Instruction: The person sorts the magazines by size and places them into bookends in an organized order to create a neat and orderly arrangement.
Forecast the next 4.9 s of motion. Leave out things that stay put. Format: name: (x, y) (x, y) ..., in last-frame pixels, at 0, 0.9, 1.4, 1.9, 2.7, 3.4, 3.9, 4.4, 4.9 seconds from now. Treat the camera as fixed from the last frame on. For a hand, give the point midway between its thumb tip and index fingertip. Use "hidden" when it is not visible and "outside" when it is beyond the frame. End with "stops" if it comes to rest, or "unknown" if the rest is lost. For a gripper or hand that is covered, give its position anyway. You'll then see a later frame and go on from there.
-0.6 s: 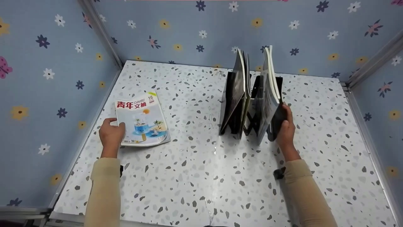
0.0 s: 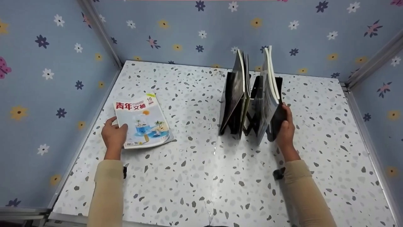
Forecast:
white magazine with red Chinese title: (142, 122) (155, 104) (177, 97) (201, 84) (229, 51) (235, 67) (233, 78) (236, 81) (235, 80)
left hand: (115, 117) (135, 106) (158, 110) (185, 111) (222, 89) (226, 98) (225, 103) (226, 106) (226, 108)
right hand: (280, 111) (280, 111) (279, 111) (279, 111) (280, 111) (280, 111) (285, 111) (288, 113) (280, 115)

